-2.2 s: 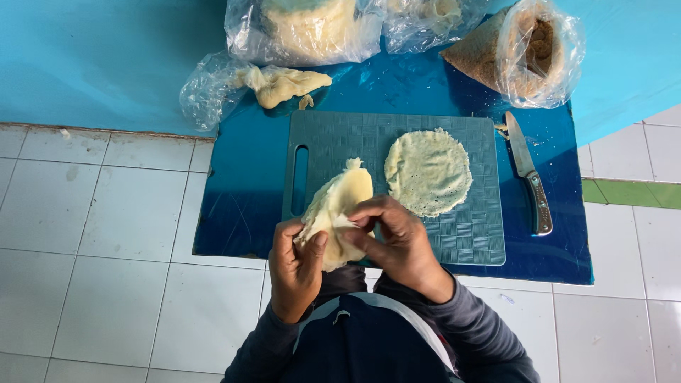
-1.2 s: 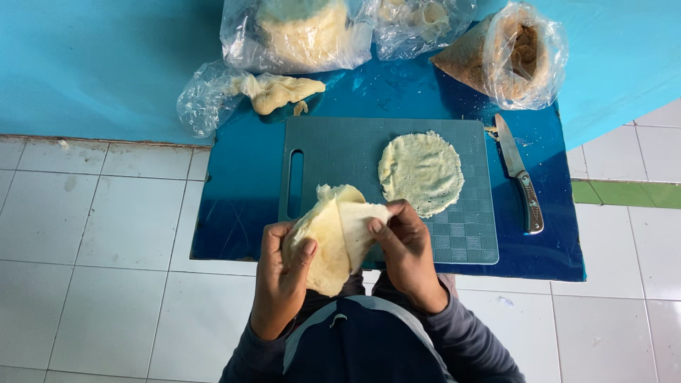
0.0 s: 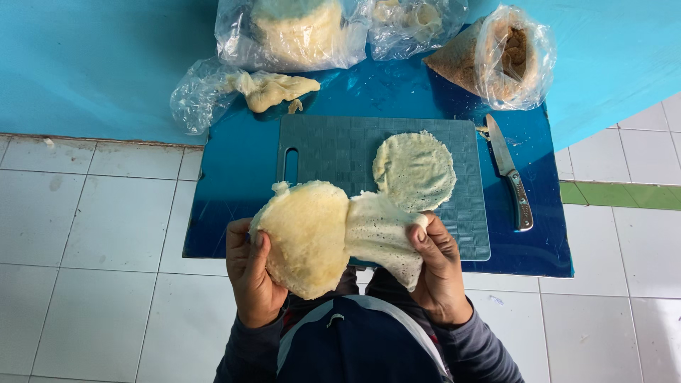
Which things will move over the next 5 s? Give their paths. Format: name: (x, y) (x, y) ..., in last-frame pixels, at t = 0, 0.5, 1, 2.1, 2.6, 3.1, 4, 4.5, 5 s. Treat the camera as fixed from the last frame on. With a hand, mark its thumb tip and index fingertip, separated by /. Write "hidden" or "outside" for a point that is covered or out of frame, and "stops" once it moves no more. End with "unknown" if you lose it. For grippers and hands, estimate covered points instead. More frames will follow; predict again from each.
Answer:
stack of thin round pastry wrappers: (303, 238) (281, 221) (280, 212) (285, 204) (320, 203) (321, 206) (324, 201) stops
thin round pastry wrapper: (383, 234) (441, 244) (486, 91) (412, 161) (412, 166) stops
left hand: (258, 236)/(258, 224) (235, 225)/(240, 212) (234, 216)/(237, 206) (244, 208)/(244, 201) (298, 226)/(300, 205) (312, 236)/(302, 210) (332, 241)/(309, 203) stops
right hand: (419, 229)/(413, 228) (467, 226)/(460, 217) (496, 100)/(492, 94) (409, 213)/(405, 190) (320, 252)/(328, 215) (333, 254)/(332, 237) (350, 232)/(342, 228) (336, 258)/(339, 228) (332, 241)/(336, 230)

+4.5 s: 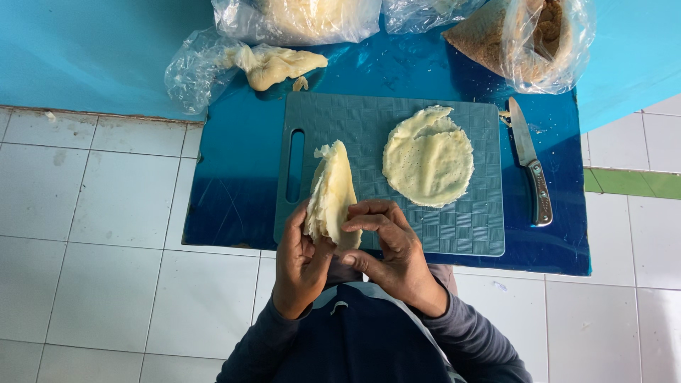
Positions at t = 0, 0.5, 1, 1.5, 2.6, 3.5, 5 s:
stack of thin round pastry wrappers: (331, 195) (332, 192) (330, 195) (330, 197) (325, 207) (319, 225) (291, 210)
thin round pastry wrapper: hidden hidden hidden (351, 226) (344, 224) (342, 221) (531, 148)
left hand: (331, 239)/(313, 201) (333, 240)/(315, 201) (336, 242)/(310, 203) (335, 239)/(315, 208) (323, 229)/(301, 215) (298, 223)/(293, 209) (241, 211)/(251, 193)
right hand: (342, 262)/(346, 229) (338, 243)/(342, 231) (346, 236)/(343, 231) (344, 240)/(355, 214) (360, 229)/(358, 204) (361, 201)/(357, 194) (567, 127)/(558, 127)

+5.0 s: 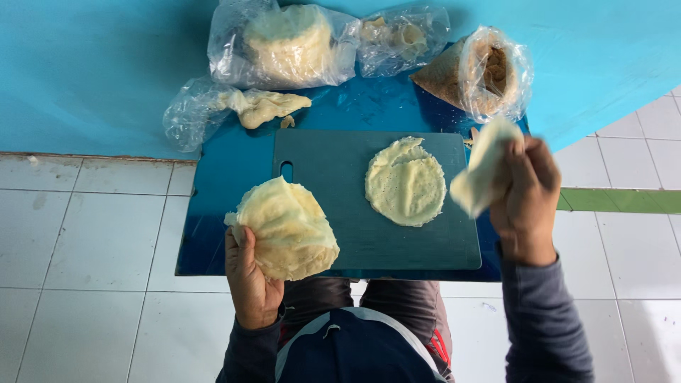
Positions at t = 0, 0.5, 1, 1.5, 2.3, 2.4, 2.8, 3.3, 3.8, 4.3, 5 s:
stack of thin round pastry wrappers: (285, 230) (290, 220) (293, 216) (304, 205) (300, 246) (291, 256) (289, 259) (280, 229) (290, 222) (302, 219) (318, 220)
thin round pastry wrapper: (485, 167) (406, 170) (401, 178) (401, 178) (401, 178) (401, 178) (401, 178) (401, 178) hidden hidden hidden
thin round pastry wrapper: hidden hidden hidden hidden (337, 226) (349, 224) (369, 227) (462, 180) (407, 175) (403, 183) (403, 183)
left hand: (240, 232)/(248, 217) (249, 222)/(252, 210) (254, 221)/(256, 205) (283, 236)/(279, 210) (279, 252)/(272, 230) (260, 254)/(257, 231) (246, 252)/(252, 219) (246, 229)/(246, 209) (256, 222)/(254, 205) (259, 227)/(266, 207) (309, 257)/(293, 223)
right hand: (508, 149)/(502, 149) (406, 200)/(398, 182) (381, 220)/(385, 194) (308, 251)/(309, 229) (351, 219)/(347, 214) (373, 206)/(368, 203) (410, 198)/(400, 196) (484, 145)/(476, 141) (405, 205)/(394, 184) (379, 233)/(380, 202) (324, 269)/(328, 246)

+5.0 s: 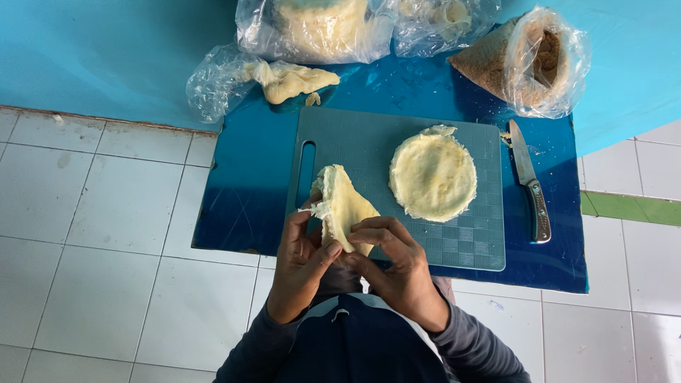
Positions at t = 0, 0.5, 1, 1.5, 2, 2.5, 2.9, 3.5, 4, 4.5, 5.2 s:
stack of thin round pastry wrappers: (345, 209) (349, 214) (346, 213) (348, 213) (348, 214) (348, 214) (348, 215) (352, 221) (341, 229) (342, 234) (308, 213)
thin round pastry wrapper: hidden hidden hidden hidden hidden hidden hidden hidden (358, 238) (368, 248) (459, 247)
left hand: (332, 246)/(317, 208) (346, 259)/(320, 213) (343, 254)/(320, 212) (340, 256)/(324, 215) (339, 257)/(321, 214) (339, 255)/(325, 218) (351, 256)/(325, 222) (348, 258)/(328, 233) (339, 261)/(309, 220) (333, 254)/(324, 229) (269, 222)/(268, 195)
right hand: (348, 260)/(354, 237) (362, 265)/(358, 253) (364, 258)/(355, 251) (362, 253)/(357, 251) (355, 265)/(355, 251) (366, 257)/(361, 254) (360, 258)/(358, 254) (354, 269)/(363, 251) (362, 259)/(365, 242) (378, 263)/(377, 239) (510, 215)/(495, 209)

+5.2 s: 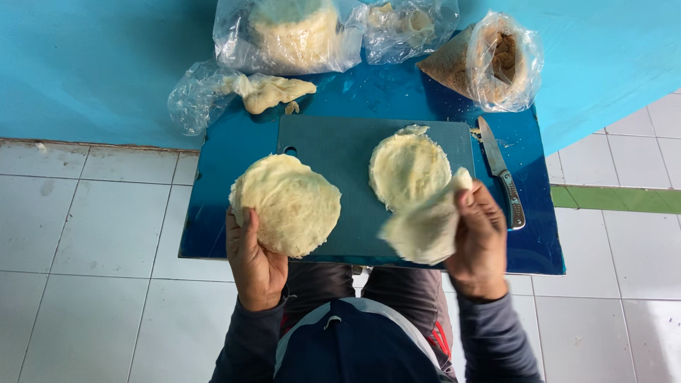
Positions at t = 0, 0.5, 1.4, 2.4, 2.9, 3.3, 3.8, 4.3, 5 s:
stack of thin round pastry wrappers: (285, 205) (289, 203) (265, 203) (280, 182) (305, 227) (284, 231) (287, 238) (294, 227) (292, 212)
thin round pastry wrapper: (428, 226) (479, 162) (306, 196) (253, 229) (269, 210) (242, 202) (256, 208) (301, 183) (332, 170)
left hand: (247, 214)/(247, 192) (252, 206)/(251, 190) (303, 251)/(285, 217) (292, 237)/(273, 210) (296, 249)/(294, 246) (282, 242)/(269, 204) (281, 230)/(275, 211) (285, 230)/(288, 232) (278, 240)/(275, 247)
right hand: (469, 192)/(456, 188) (511, 125)/(501, 126) (314, 159)/(309, 167) (272, 267)/(246, 230) (276, 183)/(275, 181) (252, 217)/(253, 204) (244, 205)/(246, 194) (311, 140)/(312, 141) (372, 113)/(365, 121)

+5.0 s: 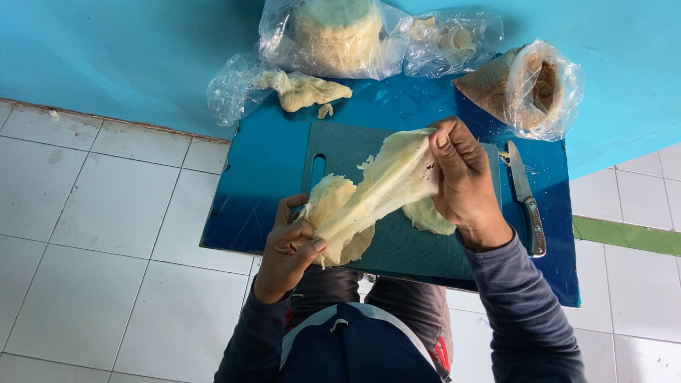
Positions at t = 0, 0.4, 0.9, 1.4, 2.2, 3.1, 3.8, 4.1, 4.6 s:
thin round pastry wrapper: (388, 183) (387, 193) (439, 205) (430, 190) (455, 218) (486, 227) (508, 229) (498, 238) (499, 243)
left hand: (321, 245)/(316, 251) (321, 248)/(311, 253) (313, 240)/(305, 246) (314, 236)/(311, 243) (351, 230)/(322, 189) (397, 248)/(397, 244) (428, 254)/(412, 225) (435, 243)/(429, 212) (403, 232)/(397, 227)
right hand: (442, 133)/(432, 139) (452, 130)/(439, 137) (449, 177)/(445, 167) (453, 168)/(446, 176) (446, 207)/(440, 200) (520, 212)/(505, 214) (519, 212)/(504, 215) (503, 228)/(486, 227) (532, 240)/(514, 235)

